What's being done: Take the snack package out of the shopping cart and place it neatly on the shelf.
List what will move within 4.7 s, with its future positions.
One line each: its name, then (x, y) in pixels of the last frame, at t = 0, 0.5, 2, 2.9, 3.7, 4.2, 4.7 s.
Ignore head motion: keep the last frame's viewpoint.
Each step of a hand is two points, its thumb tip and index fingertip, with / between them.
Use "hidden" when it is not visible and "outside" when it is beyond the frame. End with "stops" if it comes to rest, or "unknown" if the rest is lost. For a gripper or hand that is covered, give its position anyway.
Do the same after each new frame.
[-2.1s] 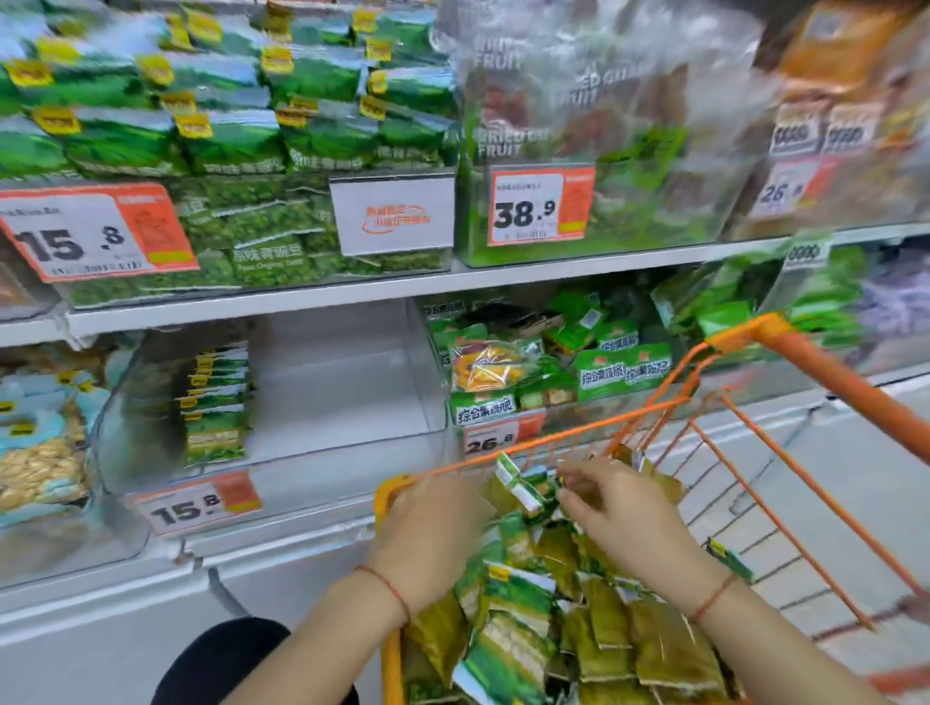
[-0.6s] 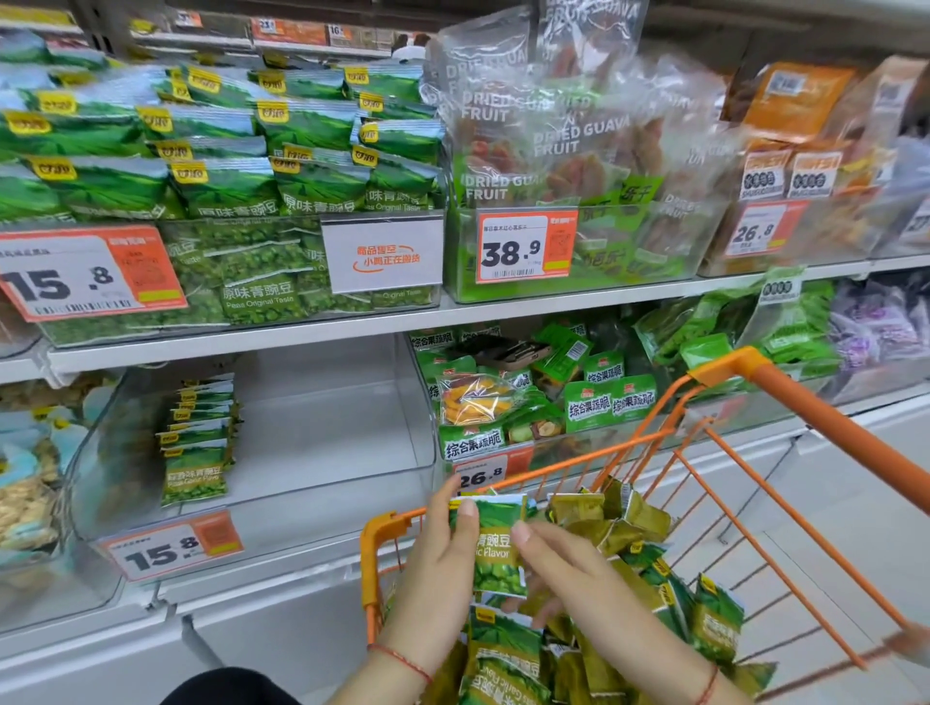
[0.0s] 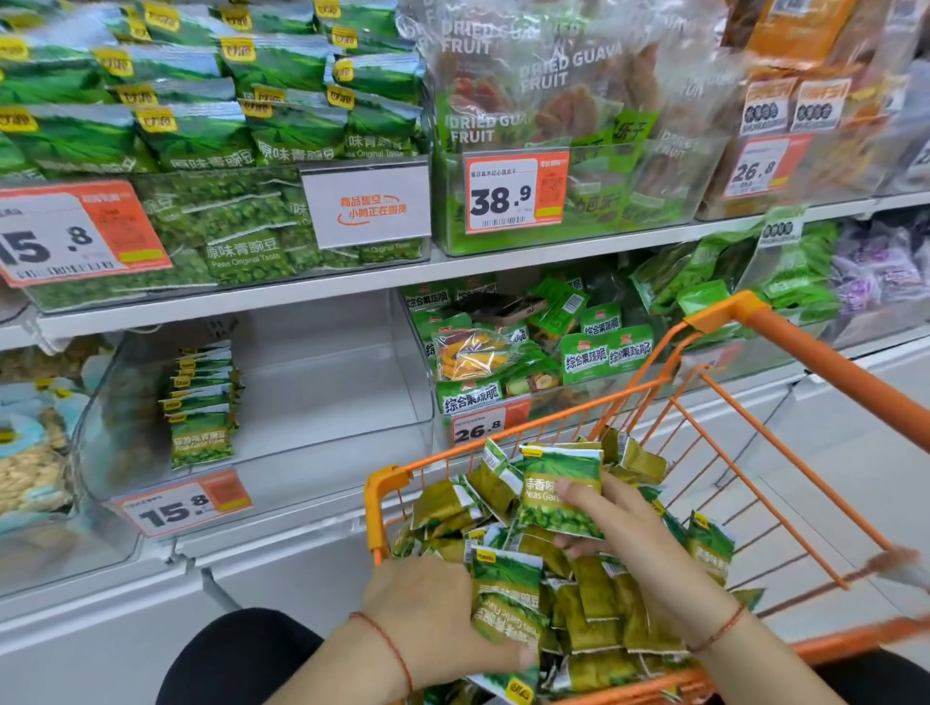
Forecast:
green garlic pea packet: (559, 490) (565, 496) (510, 493) hidden hidden hidden hidden
green garlic pea packet: (504, 640) (481, 516) (464, 481) (248, 461) (183, 456) (185, 451) (183, 446)
left hand: (542, 648)/(448, 626) (494, 528)/(491, 500) (462, 466)/(462, 451) (266, 438)/(275, 434) (145, 480)/(154, 487) stops
right hand: (549, 477)/(551, 472) (557, 482)/(588, 448) (495, 457)/(520, 440) (236, 480)/(259, 458) (195, 474)/(194, 459) (184, 464)/(222, 431) (168, 469)/(207, 443)

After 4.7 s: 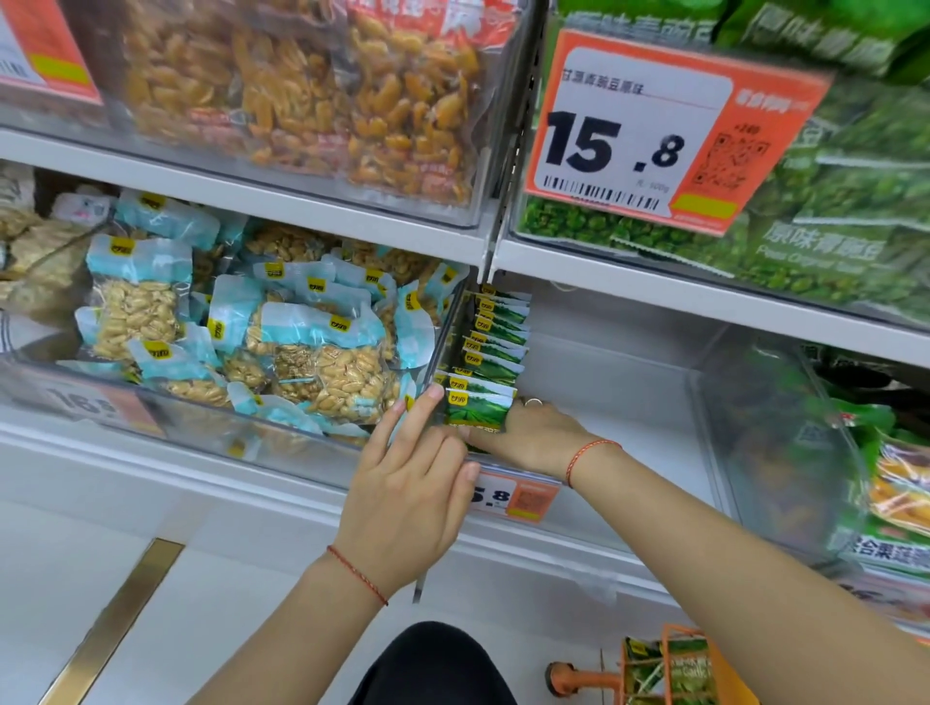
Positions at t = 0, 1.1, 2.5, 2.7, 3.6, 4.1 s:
green garlic pea packet: (477, 406) (484, 423) stops
left hand: (467, 449)/(451, 448) (642, 542)/(650, 529) outside outside/(925, 702) outside/(880, 676) outside/(866, 664)
right hand: (456, 424)/(481, 403) (797, 567)/(781, 566) outside outside outside outside

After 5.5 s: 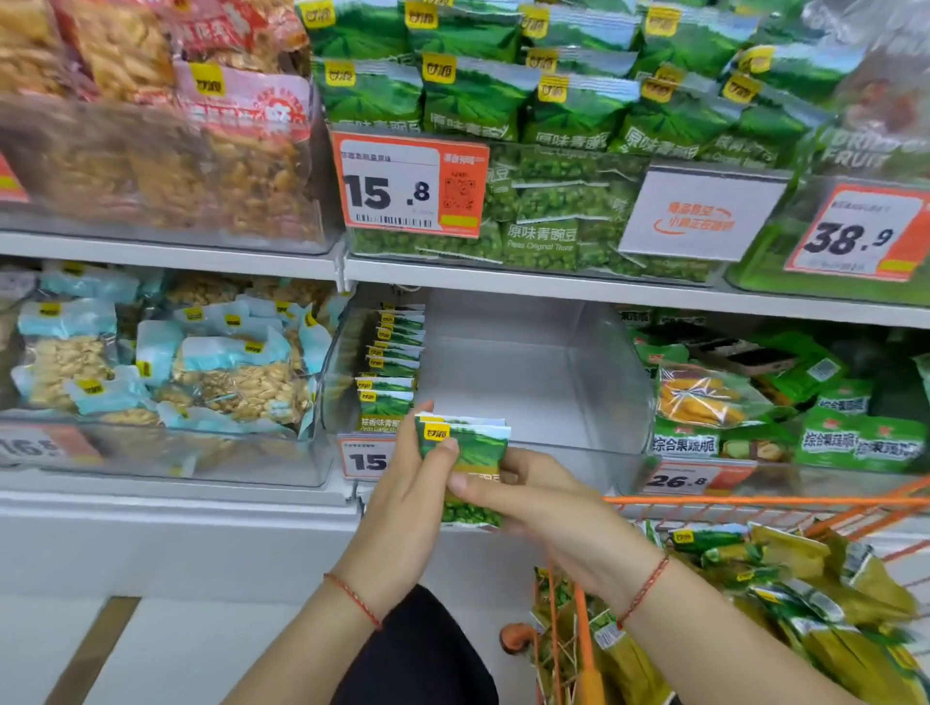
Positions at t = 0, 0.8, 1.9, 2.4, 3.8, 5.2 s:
green garlic pea packet: (462, 468) (374, 404) (378, 417) (371, 416) stops
left hand: (459, 428)/(452, 391) (296, 382)/(296, 356) (330, 390)/(322, 370) (332, 404)/(322, 370) (618, 540)/(616, 513) (831, 624)/(818, 613)
right hand: (449, 483)/(441, 460) (366, 422)/(366, 397) (360, 410)/(372, 428) (357, 412)/(372, 425) (718, 548)/(701, 560) outside/(924, 585)

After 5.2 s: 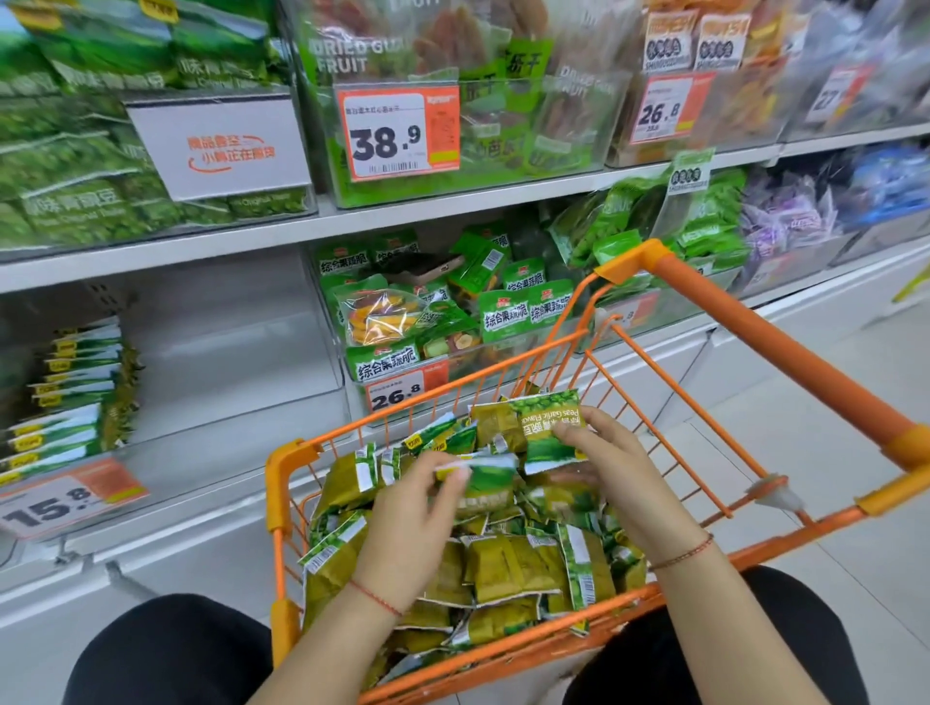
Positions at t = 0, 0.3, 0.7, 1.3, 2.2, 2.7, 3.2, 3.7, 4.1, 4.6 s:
green garlic pea packet: (481, 484) (436, 461) (411, 452) (425, 463) (426, 461) (410, 470) hidden hidden hidden hidden
green garlic pea packet: (549, 430) (525, 443) (496, 454) (463, 464) hidden hidden hidden hidden hidden hidden
green garlic pea packet: hidden hidden hidden (496, 482) (509, 464) (447, 468) (420, 459) (164, 429) (176, 348) (171, 338)
left hand: (469, 463)/(471, 458) (401, 437)/(415, 454) (424, 444)/(397, 432) (430, 443)/(421, 448) (417, 448)/(382, 422) (434, 435)/(405, 430) (394, 426)/(358, 405) (103, 400)/(74, 363) (86, 412)/(63, 380) (104, 411)/(76, 392)
right hand: (548, 426)/(561, 402) (517, 452)/(525, 459) (492, 445)/(490, 439) (499, 445)/(503, 433) (498, 456)/(500, 452) (425, 452)/(429, 422) (417, 438)/(448, 392) (139, 452)/(151, 422) (152, 358)/(177, 343) (154, 358)/(174, 351)

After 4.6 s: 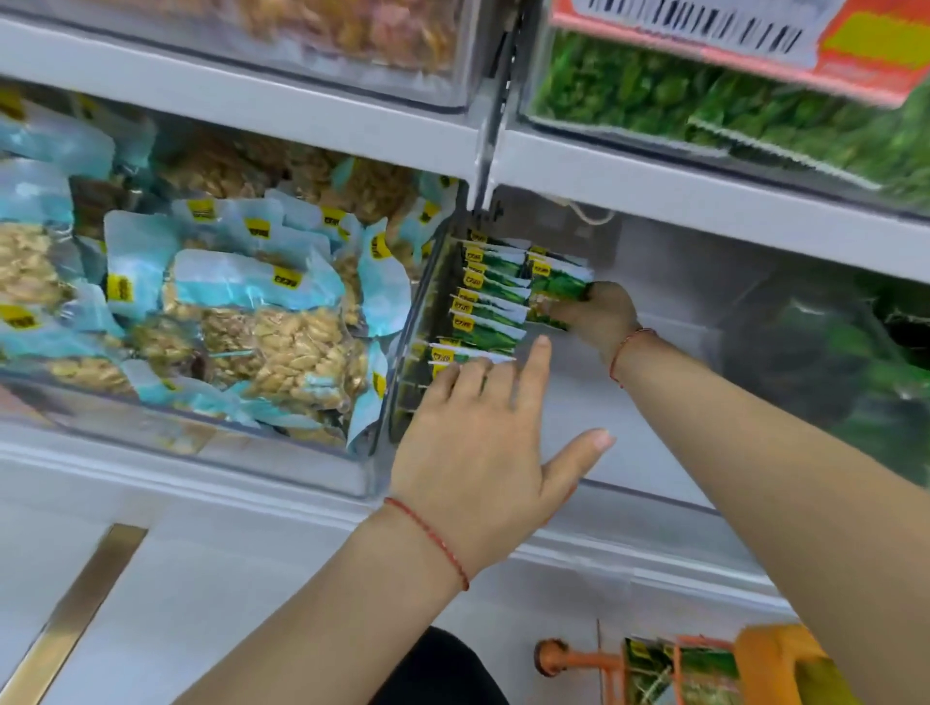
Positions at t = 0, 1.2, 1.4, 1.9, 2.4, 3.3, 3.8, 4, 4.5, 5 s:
left hand: (591, 416)/(522, 344) outside outside outside outside outside outside outside outside outside
right hand: (533, 306)/(548, 304) outside outside outside outside outside outside outside outside outside

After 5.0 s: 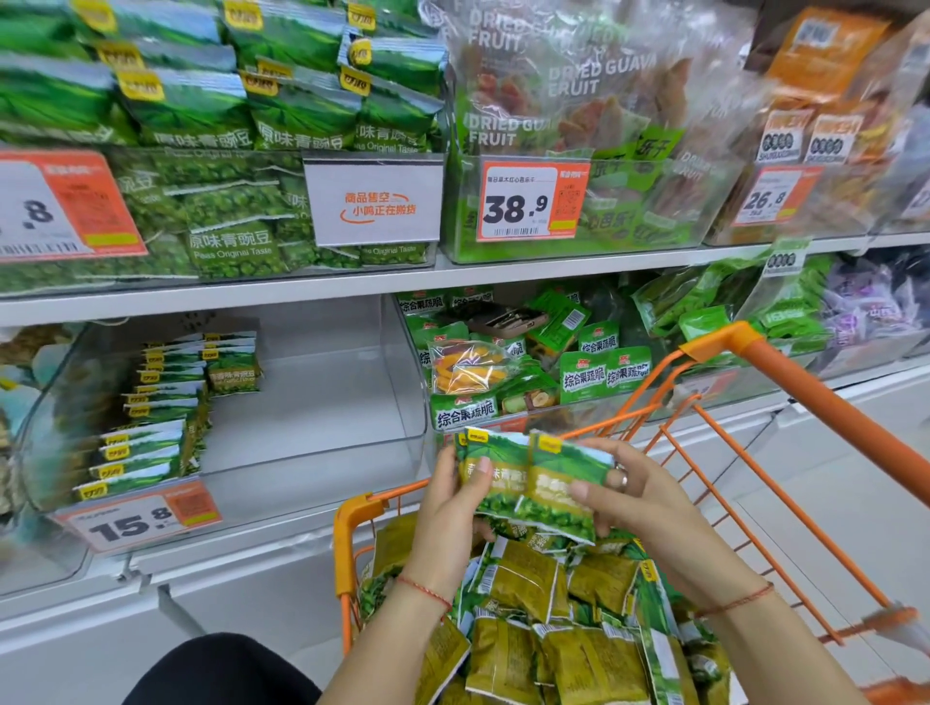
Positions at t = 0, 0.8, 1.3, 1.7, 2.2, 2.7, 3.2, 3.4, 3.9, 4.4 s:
green garlic pea packet: (493, 472) (388, 439) hidden hidden hidden hidden hidden hidden hidden hidden
green garlic pea packet: (565, 487) (443, 444) (216, 410) (243, 401) (245, 394) (233, 394) stops
left hand: (494, 458)/(470, 430) (437, 432)/(434, 402) (146, 378)/(203, 376) (175, 426)/(156, 402) (178, 432)/(162, 403) (183, 434)/(169, 414) (185, 434)/(168, 415) (179, 435)/(168, 407) (341, 466)/(346, 428) (427, 552)/(447, 490)
right hand: (561, 488)/(565, 448) (445, 437)/(440, 433) (208, 425)/(204, 414) (218, 420)/(231, 400) (229, 397)/(244, 395) (219, 395)/(228, 398) (205, 399)/(221, 399) (218, 390)/(259, 385) (483, 501)/(471, 496) (505, 605)/(507, 499)

